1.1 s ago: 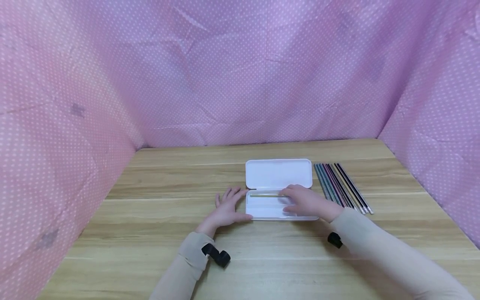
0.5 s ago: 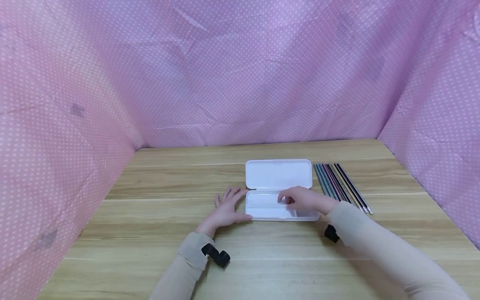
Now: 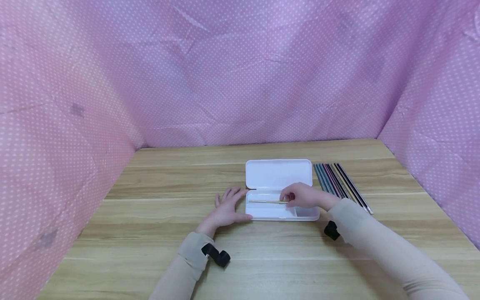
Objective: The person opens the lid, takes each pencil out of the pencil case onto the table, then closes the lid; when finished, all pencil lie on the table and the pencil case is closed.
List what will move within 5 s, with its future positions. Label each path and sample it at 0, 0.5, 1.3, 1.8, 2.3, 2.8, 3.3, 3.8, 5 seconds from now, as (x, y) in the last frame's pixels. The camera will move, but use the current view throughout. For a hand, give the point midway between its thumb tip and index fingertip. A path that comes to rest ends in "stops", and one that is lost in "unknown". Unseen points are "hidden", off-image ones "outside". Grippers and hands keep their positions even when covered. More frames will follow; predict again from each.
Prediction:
gold pencil: (279, 202) (280, 195) (305, 188) (331, 186) (354, 178) (363, 179) (360, 183) (360, 185) (357, 187)
right hand: (283, 207) (284, 200) (305, 192) (328, 188) (355, 180) (363, 179) (360, 184) stops

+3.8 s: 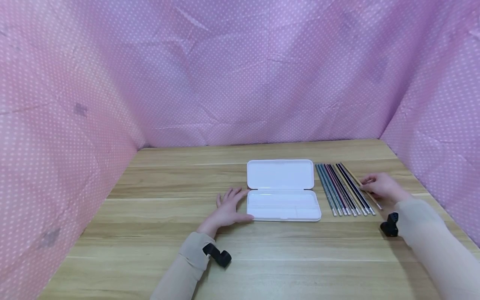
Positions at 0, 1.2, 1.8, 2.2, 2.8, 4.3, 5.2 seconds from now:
white plastic pencil case: (282, 190) (282, 190) (282, 190) (282, 190) (283, 190) (284, 194) (282, 206)
right hand: (363, 188) (363, 188) (342, 176) (307, 165) (283, 166) (289, 174) (293, 207)

